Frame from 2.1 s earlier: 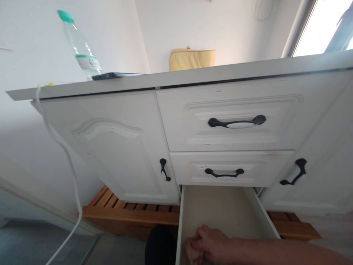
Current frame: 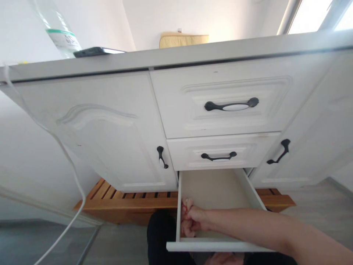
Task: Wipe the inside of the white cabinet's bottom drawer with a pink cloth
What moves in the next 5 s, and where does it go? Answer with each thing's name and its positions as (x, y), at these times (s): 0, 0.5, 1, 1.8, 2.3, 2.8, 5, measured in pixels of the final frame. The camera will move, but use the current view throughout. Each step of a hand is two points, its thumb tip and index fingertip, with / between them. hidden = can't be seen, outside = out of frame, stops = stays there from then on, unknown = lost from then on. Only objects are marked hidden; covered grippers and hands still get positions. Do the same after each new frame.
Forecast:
pink cloth: (188, 219) (159, 214) (237, 196) (196, 180) (187, 188) (202, 187) (222, 218)
white drawer with black handle: hidden hidden (214, 193) (218, 181) stops
right hand: (182, 220)/(185, 214) (172, 220)/(165, 215) (240, 200)/(232, 199) (204, 180)/(196, 176) (180, 195)/(179, 195) (210, 186)/(200, 183) (233, 220)/(221, 214)

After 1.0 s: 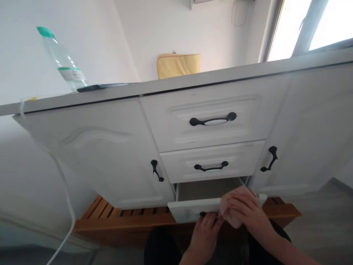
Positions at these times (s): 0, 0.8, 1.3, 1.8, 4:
pink cloth: (233, 207) (192, 191) (184, 201) (199, 199) (218, 232)
white drawer with black handle: (210, 204) (212, 191) stops
left hand: (219, 233)/(223, 216) (159, 255)/(161, 237) (159, 250)/(159, 237) (159, 253)/(157, 241) (214, 234)/(217, 222)
right hand: (236, 210)/(228, 209) (200, 191)/(191, 187) (177, 208)/(176, 209) (207, 197)/(197, 194) (228, 233)/(218, 227)

